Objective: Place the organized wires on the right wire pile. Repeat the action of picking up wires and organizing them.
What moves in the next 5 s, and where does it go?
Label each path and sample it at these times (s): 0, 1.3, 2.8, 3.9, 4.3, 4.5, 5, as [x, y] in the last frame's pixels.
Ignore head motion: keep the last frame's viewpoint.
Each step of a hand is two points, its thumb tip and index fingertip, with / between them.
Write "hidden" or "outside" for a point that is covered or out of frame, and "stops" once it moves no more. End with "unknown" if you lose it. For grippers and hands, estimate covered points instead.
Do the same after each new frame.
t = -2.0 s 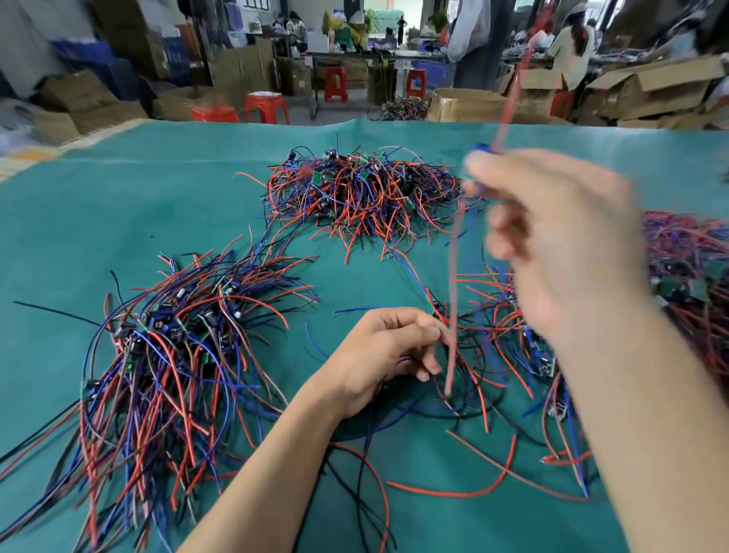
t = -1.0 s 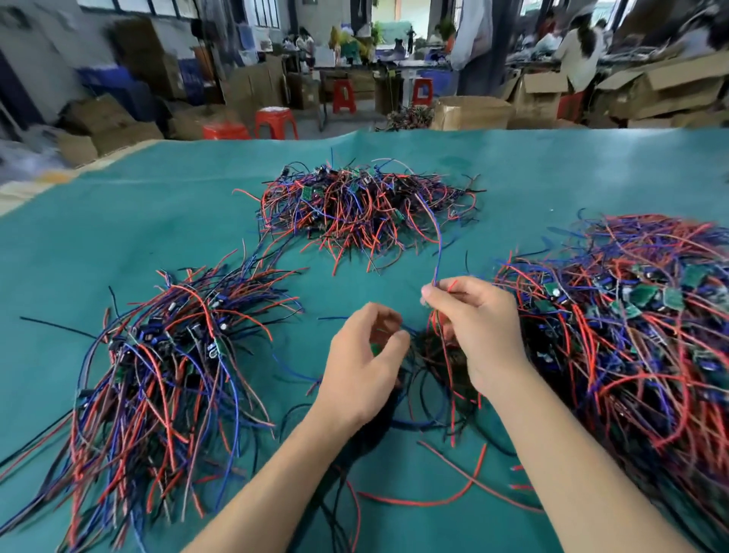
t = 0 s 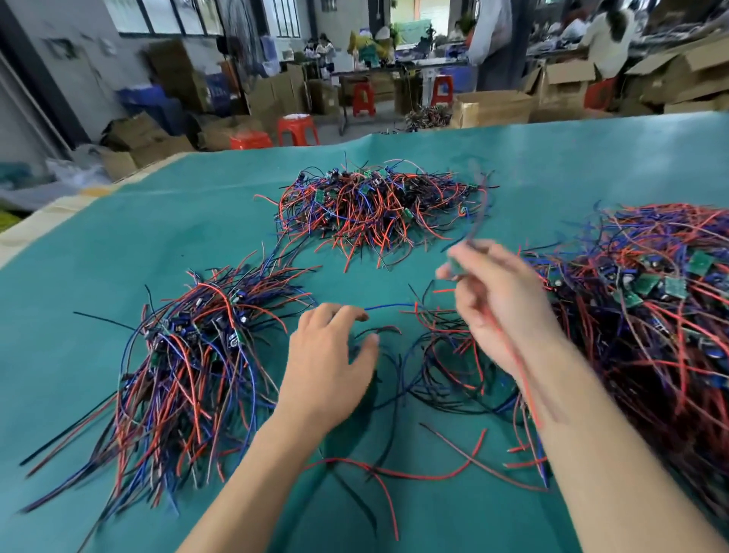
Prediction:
small circuit board with colored wires: [456, 268] [407, 313] [420, 305] [289, 320] stops
small circuit board with colored wires: hidden hidden hidden hidden [394, 233] [406, 237] [396, 287]
left hand: [369, 336]/[361, 317] [388, 318]/[407, 314] [398, 314]/[413, 300] [411, 330]/[417, 303] [385, 323]/[399, 291] [375, 303]/[391, 292] [395, 300]/[405, 310]
right hand: [452, 252]/[458, 256] [406, 292]/[409, 309] [403, 303]/[407, 299] [373, 232]/[373, 238] [396, 233]/[394, 237] [417, 233]/[418, 241] [397, 320]/[414, 339]

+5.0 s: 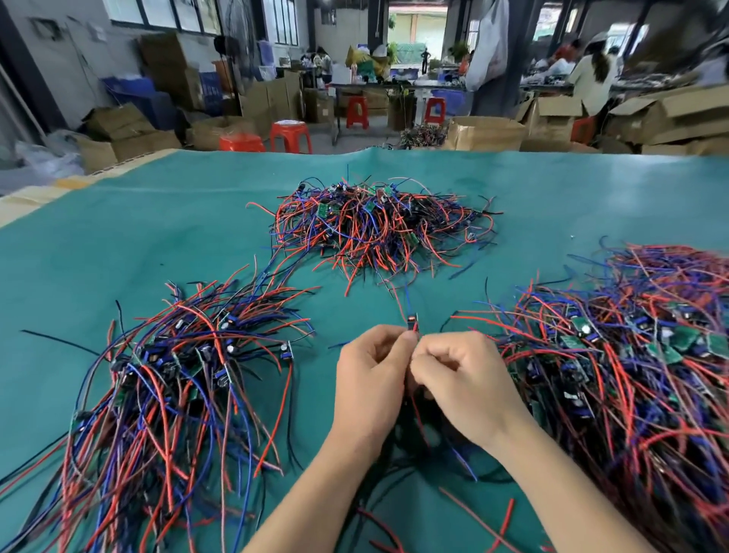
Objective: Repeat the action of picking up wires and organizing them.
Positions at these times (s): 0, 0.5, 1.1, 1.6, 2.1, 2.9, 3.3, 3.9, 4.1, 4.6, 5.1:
small circuit board with colored wires: [412, 323] [443, 330] [452, 337] [451, 347] [442, 338] [499, 291] [587, 213] hidden hidden hidden hidden
small circuit board with colored wires: hidden hidden hidden hidden hidden hidden hidden hidden hidden [411, 241] [432, 245]
left hand: [409, 337]/[420, 349] [438, 359]/[460, 365] [439, 348]/[451, 368] [434, 354]/[442, 372] [426, 347]/[434, 363] [442, 355]/[447, 378] [446, 362]/[451, 383] [441, 365]/[445, 376] [445, 363]/[447, 377] [443, 363]/[447, 380] [434, 353]/[442, 367]
right hand: [416, 363]/[433, 386] [430, 338]/[438, 315] [448, 312]/[436, 322] [470, 308]/[473, 315] [622, 269]/[616, 256] [493, 289]/[484, 309] [585, 202]/[562, 233] [354, 264]/[359, 263] [420, 270]/[418, 257] [417, 251]/[410, 229] [427, 244]/[429, 244]

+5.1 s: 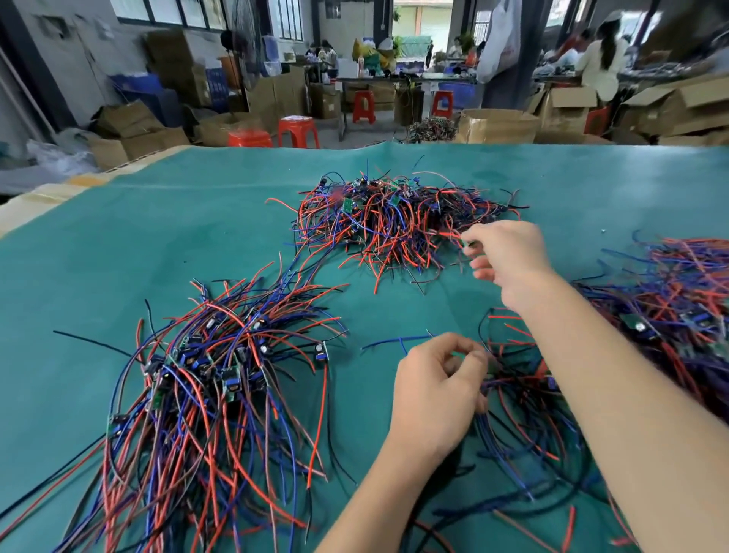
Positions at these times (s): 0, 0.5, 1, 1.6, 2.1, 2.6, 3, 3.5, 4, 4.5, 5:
small circuit board with colored wires: [467, 241] [477, 356] [489, 352] [485, 340] [486, 346] [495, 356] [478, 341] [511, 327] outside hidden hidden
left hand: [479, 354]/[489, 369] [473, 342]/[484, 348] [454, 336]/[452, 346] [469, 347]/[479, 348] [492, 353]/[497, 355] [505, 362]/[510, 373] [474, 348]/[484, 349] [473, 352]/[494, 358] [487, 366]/[502, 380] [487, 370]/[505, 381] [480, 365]/[496, 369]
right hand: [462, 240]/[465, 240] [461, 379]/[467, 354] [466, 358]/[489, 342] [487, 329]/[485, 331] [486, 336]/[487, 334] [602, 280]/[590, 295] [482, 337]/[478, 342] [518, 306]/[520, 323] outside [462, 270]/[450, 254] [460, 251]/[465, 256]

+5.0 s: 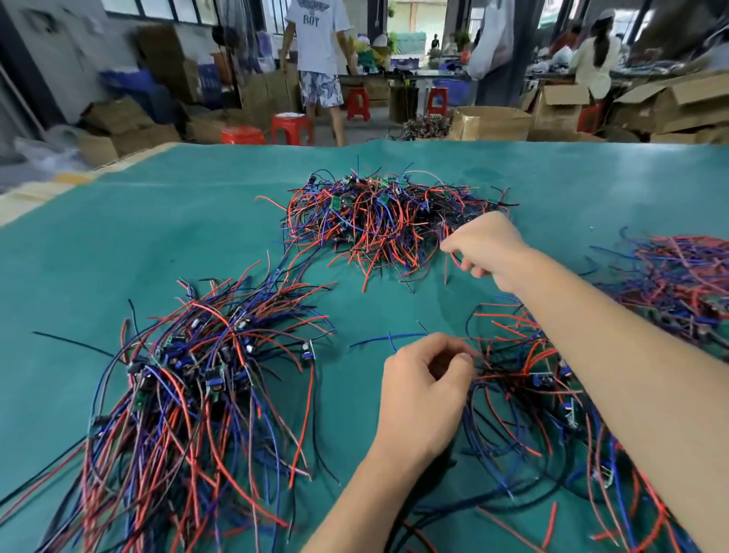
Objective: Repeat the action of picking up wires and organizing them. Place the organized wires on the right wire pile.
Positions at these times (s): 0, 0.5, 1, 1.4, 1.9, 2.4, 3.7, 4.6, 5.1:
small circuit board with colored wires: [449, 246] [451, 322] [481, 334] [501, 327] [470, 330] [477, 341] [480, 331] [649, 262] [252, 271]
left hand: [464, 362]/[479, 366] [440, 326]/[455, 336] [455, 355]/[465, 346] [439, 348]/[443, 329] [464, 338]/[475, 353] [464, 340]/[480, 372] [460, 340]/[478, 364] [480, 360]/[498, 389] [488, 398]/[488, 383]
right hand: [448, 248]/[453, 254] [461, 377]/[464, 399] [480, 341]/[481, 313] [494, 340]/[493, 319] [469, 350]/[482, 319] [477, 328]/[473, 329] [683, 259]/[685, 265] [636, 248]/[621, 256] [236, 220]/[302, 279]

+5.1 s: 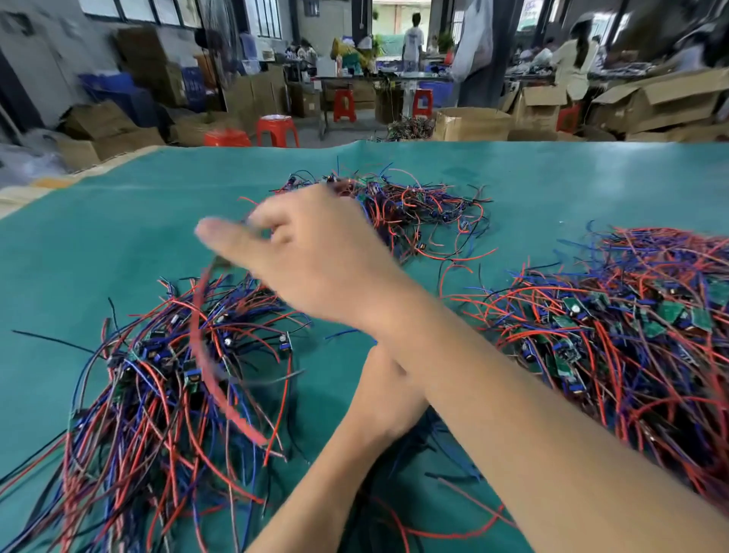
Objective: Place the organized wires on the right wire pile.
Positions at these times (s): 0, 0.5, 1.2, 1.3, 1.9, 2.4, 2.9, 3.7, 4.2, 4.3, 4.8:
small circuit board with colored wires: [438, 305] [436, 304] [420, 335] [423, 338] [434, 335] [438, 325] [454, 340] [506, 271] [279, 183] [194, 266] [195, 369]
left hand: [449, 377]/[452, 366] [419, 347]/[430, 339] [416, 311]/[447, 343] [422, 313]/[446, 343] [436, 318]/[447, 363] [446, 338]/[449, 361] [450, 354]/[451, 375] [450, 344]/[462, 363] [444, 362]/[456, 365] [441, 360]/[451, 358] [447, 362]/[459, 357]
right hand: [203, 214]/[270, 270] [432, 311]/[436, 305] [421, 320]/[419, 323] [430, 319]/[421, 323] [429, 321]/[428, 325] [447, 307]/[451, 313] [616, 258]/[612, 251] [500, 265]/[497, 280] [264, 165]/[283, 218] [209, 215]/[269, 264] [387, 263]/[386, 263]

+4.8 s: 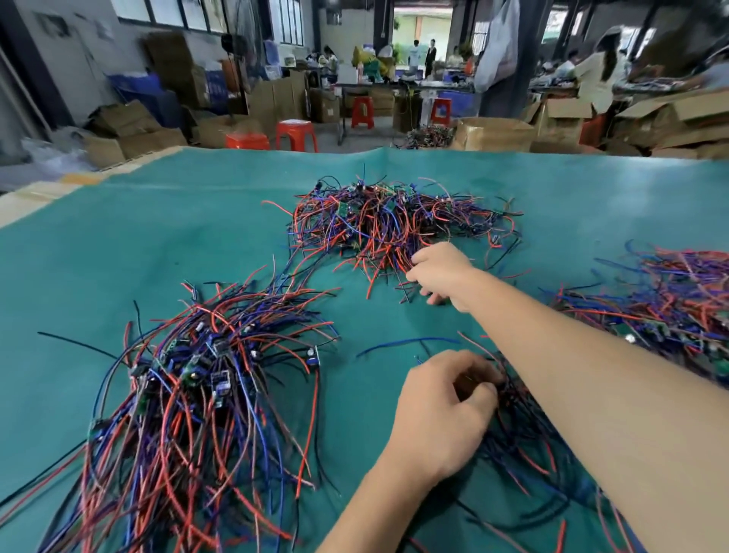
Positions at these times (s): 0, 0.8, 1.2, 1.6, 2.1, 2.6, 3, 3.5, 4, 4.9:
small circuit board with colored wires: hidden [447, 306] [452, 328] [457, 333] [436, 315] [422, 326] [437, 316] [507, 358] [502, 361] [494, 355]
small circuit board with colored wires: hidden [456, 296] [454, 301] [447, 295] [451, 301] [434, 309] [417, 317] stops
left hand: [488, 389]/[502, 385] [460, 347]/[471, 354] [457, 365]/[465, 327] [478, 370]/[485, 375] [471, 359]/[469, 346] [408, 323]/[447, 346] [430, 345]/[448, 372] [506, 369]/[521, 394] [491, 366]/[501, 409] [486, 362]/[500, 400]
right hand: [417, 276]/[415, 276] [473, 380]/[463, 389] [514, 356]/[499, 362] [484, 362]/[514, 316] [489, 364]/[479, 358] [476, 365]/[482, 360] [469, 354]/[470, 361] [504, 346]/[485, 353] [517, 322]/[523, 344] [492, 333]/[483, 345]

